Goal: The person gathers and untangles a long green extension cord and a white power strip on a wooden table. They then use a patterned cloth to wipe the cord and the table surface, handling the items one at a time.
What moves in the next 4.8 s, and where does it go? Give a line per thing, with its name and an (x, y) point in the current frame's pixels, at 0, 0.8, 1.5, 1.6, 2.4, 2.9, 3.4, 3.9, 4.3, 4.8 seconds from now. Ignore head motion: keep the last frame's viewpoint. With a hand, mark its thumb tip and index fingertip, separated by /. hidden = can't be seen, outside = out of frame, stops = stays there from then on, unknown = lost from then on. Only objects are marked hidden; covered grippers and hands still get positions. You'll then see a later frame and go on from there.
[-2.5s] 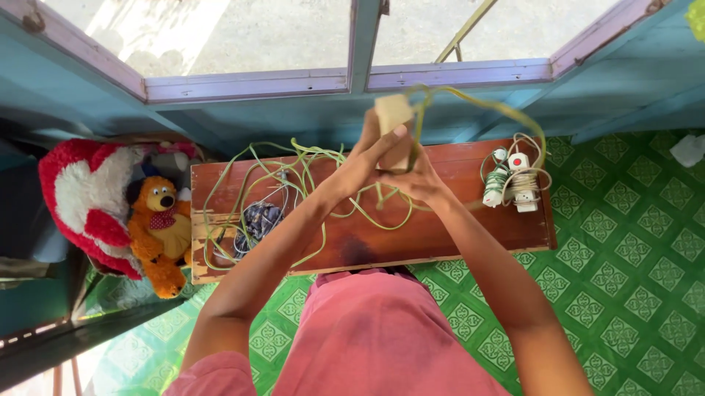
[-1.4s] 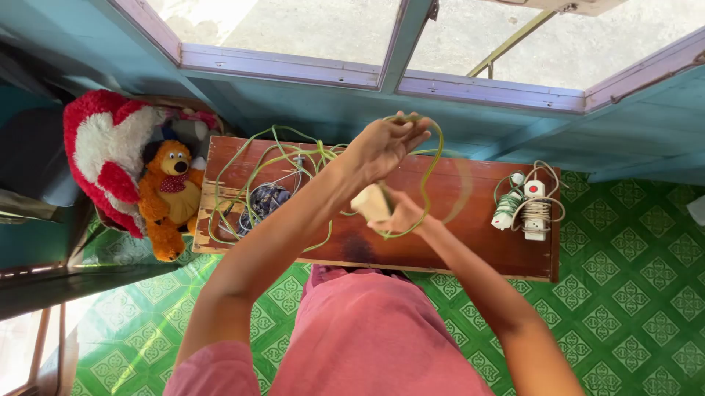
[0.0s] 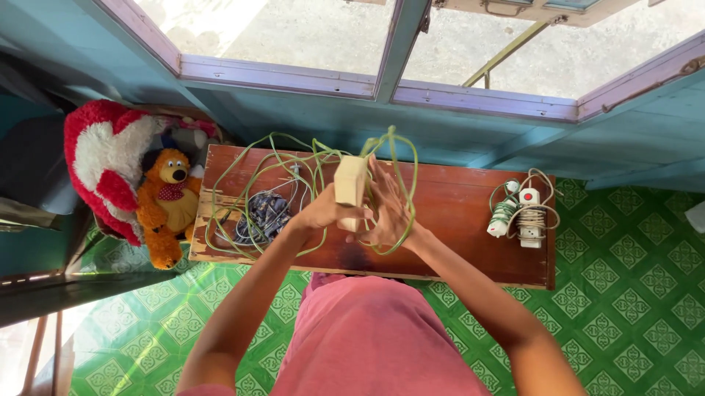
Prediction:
cream power strip: (351, 189) (295, 134) (334, 44) (381, 60) (549, 183) (493, 200) (491, 197) (507, 183) (465, 211) (467, 217)
long green extension cord: (308, 178) (343, 185) (328, 199) (335, 201) (338, 190) (331, 182) (326, 195) (319, 197) (320, 197) (321, 174)
left hand: (364, 213)/(365, 192) (306, 138)/(321, 138) (368, 53)/(365, 40) (416, 98)/(398, 66) (324, 161)/(333, 145) (372, 231)/(371, 212) (312, 208)/(317, 192) (299, 202)/(293, 196) (315, 217)/(312, 194) (351, 191)/(351, 186)
right hand: (349, 239)/(358, 171) (375, 207)/(401, 156) (390, 243)/(387, 244) (412, 197)/(417, 177) (556, 211)/(514, 190) (504, 229)/(462, 218) (480, 210)/(470, 204) (509, 210)/(482, 184) (454, 220)/(452, 218) (370, 204)/(376, 179)

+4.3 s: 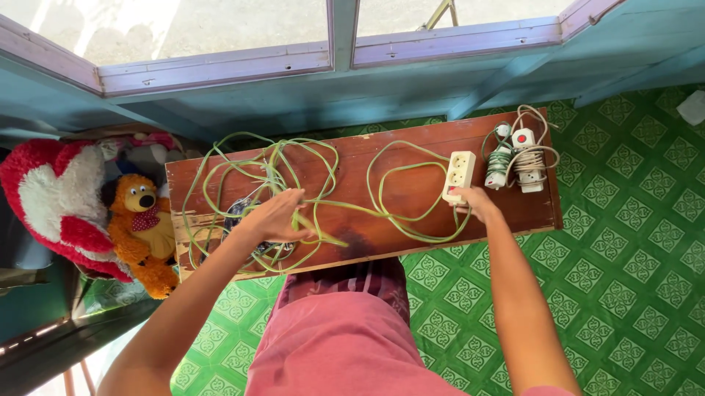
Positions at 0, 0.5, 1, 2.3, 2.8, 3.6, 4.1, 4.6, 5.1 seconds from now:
cream power strip: (459, 176) (475, 179) stops
long green extension cord: (308, 200) (302, 186) (297, 192) (344, 203) (369, 194) (346, 170) (298, 202) (273, 194) (273, 203)
left hand: (308, 226)/(299, 201) (339, 196)/(338, 190) (266, 206)/(265, 206) (318, 216)/(321, 218) (355, 207)/(363, 196) (287, 179)/(290, 176) (292, 184)/(286, 181) (283, 182)/(274, 181) (157, 168)/(171, 170)
right hand: (451, 187)/(447, 185) (364, 204)/(363, 175) (477, 124)/(475, 121) (513, 174)/(508, 173) (424, 212)/(465, 150) (482, 166)/(473, 168) (358, 199)/(349, 164) (301, 131)/(303, 143) (453, 95)/(453, 103)

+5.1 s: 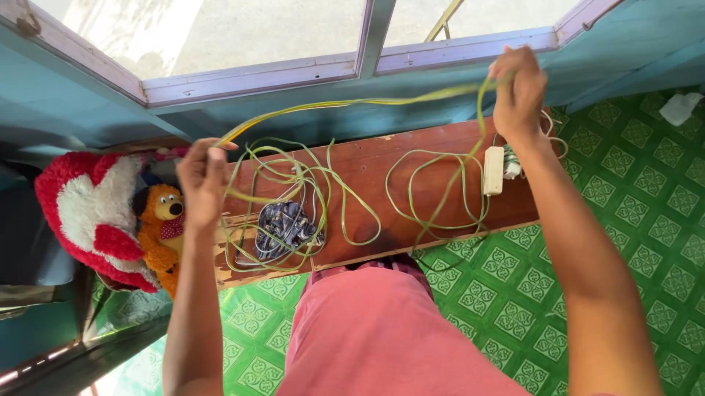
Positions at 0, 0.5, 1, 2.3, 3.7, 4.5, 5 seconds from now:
long green extension cord: (336, 176) (340, 166) (352, 154) (455, 172) (451, 174) (444, 191) (447, 181)
left hand: (228, 150)/(237, 154) (291, 138)/(302, 137) (333, 161)/(335, 151) (460, 156)/(437, 147) (456, 171)/(449, 166) (427, 207)/(430, 201) (442, 180)/(435, 178)
right hand: (498, 66)/(496, 74) (448, 68)/(440, 70) unknown

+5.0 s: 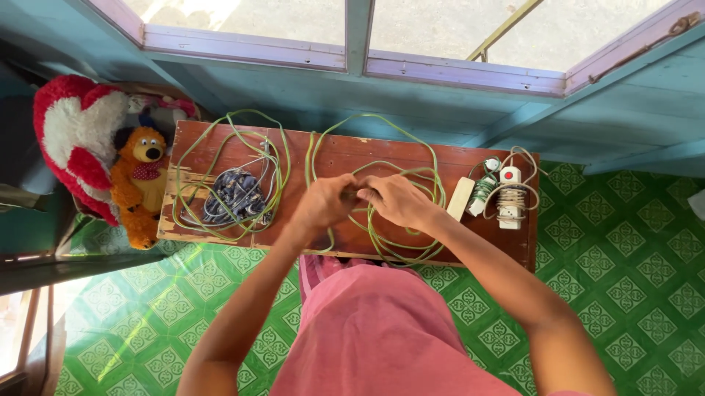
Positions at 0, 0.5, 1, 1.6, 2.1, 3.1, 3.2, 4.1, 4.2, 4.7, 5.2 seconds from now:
long green extension cord: (363, 196) (352, 172) (347, 168) (344, 177) (354, 200) (369, 165) (370, 159) (356, 183) (353, 182) (355, 179) (335, 185)
left hand: (359, 193)/(355, 190) (286, 190)/(283, 188) (285, 175)/(270, 175) (283, 188)/(263, 178) (327, 213)/(326, 207) (288, 171)/(283, 167) (279, 162)/(279, 158) (349, 186)/(347, 177) (344, 184)/(336, 174) (263, 128)/(262, 135) (242, 98)/(240, 94)
right hand: (361, 192)/(359, 185) (477, 123)/(459, 131) (396, 158)/(398, 139) (423, 87)/(416, 96) (424, 186)/(421, 172) (500, 156)/(486, 155) (493, 162)/(483, 166) (358, 183)/(360, 196) (354, 188)/(359, 190) (443, 148)/(421, 158) (359, 234)/(357, 232)

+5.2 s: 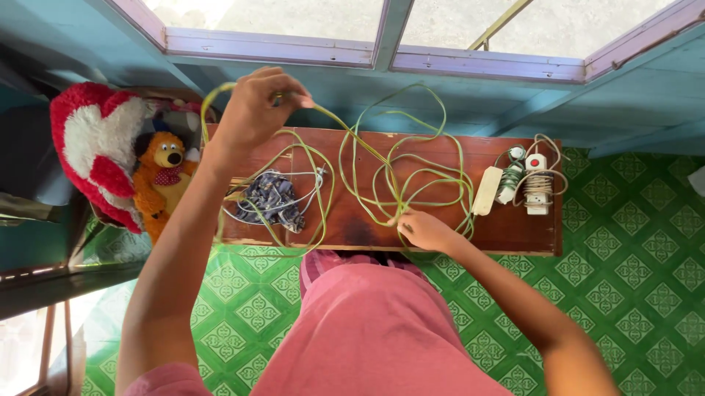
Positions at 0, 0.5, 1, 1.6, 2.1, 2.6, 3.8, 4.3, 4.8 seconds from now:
long green extension cord: (386, 181) (352, 167) (375, 171) (392, 167) (380, 165) (371, 173) (381, 175) (383, 174) (394, 172)
left hand: (308, 101)/(305, 97) (340, 169)/(342, 157) (276, 153)/(276, 157) (326, 176)/(329, 168) (250, 161)/(253, 159) (318, 165)/(325, 163) (293, 111)/(306, 123) (357, 147)/(354, 147) (283, 151)/(283, 155)
right hand: (401, 228)/(397, 226) (375, 196)/(366, 156) (497, 149)/(492, 154) (332, 180)/(322, 141) (493, 123)/(490, 134) (397, 253)/(402, 201) (407, 205)/(435, 195) (399, 121)/(396, 114) (483, 150)/(505, 137)

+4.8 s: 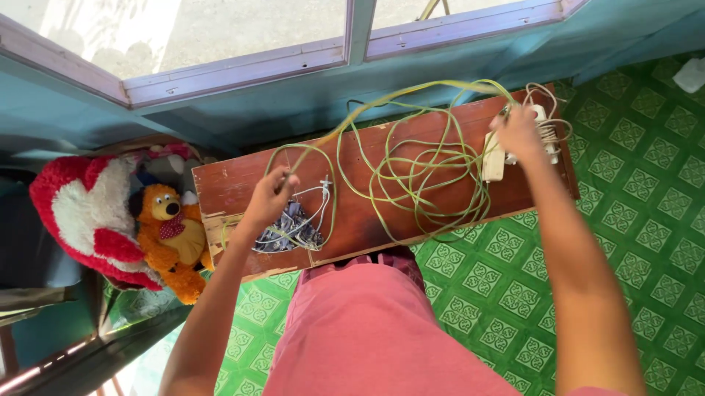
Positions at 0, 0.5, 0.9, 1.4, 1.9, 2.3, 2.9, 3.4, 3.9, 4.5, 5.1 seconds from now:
long green extension cord: (413, 167) (426, 176) (420, 167) (411, 168) (425, 183) (421, 171) (424, 169) (428, 188) (419, 170) (396, 171) (396, 171)
blue patterned cloth: (289, 227) (289, 227) (289, 227) (289, 227) (289, 227) (289, 227) (289, 227) (289, 227) (293, 221) (282, 210) (293, 196)
thin white cable: (315, 209) (315, 209) (315, 209) (315, 209) (315, 209) (315, 209) (315, 209) (315, 209) (325, 198) (325, 196) (331, 214)
left hand: (297, 180)/(297, 183) (350, 170)/(345, 162) (297, 180)/(294, 174) (361, 167)/(359, 161) (357, 169)/(351, 164) (265, 163)/(265, 153) (287, 154)/(294, 158) (398, 178)/(392, 164) (287, 208)/(276, 194) (273, 204)/(265, 197) (309, 209)/(297, 202)
right hand: (493, 118)/(511, 100) (367, 156)/(355, 141) (474, 105)/(472, 101) (410, 183)/(434, 133) (381, 150)/(379, 146) (661, 20)/(633, 55) (477, 203)/(479, 175) (410, 157)/(401, 134) (520, 132)/(520, 123) (422, 178)/(415, 147) (307, 174)/(315, 197)

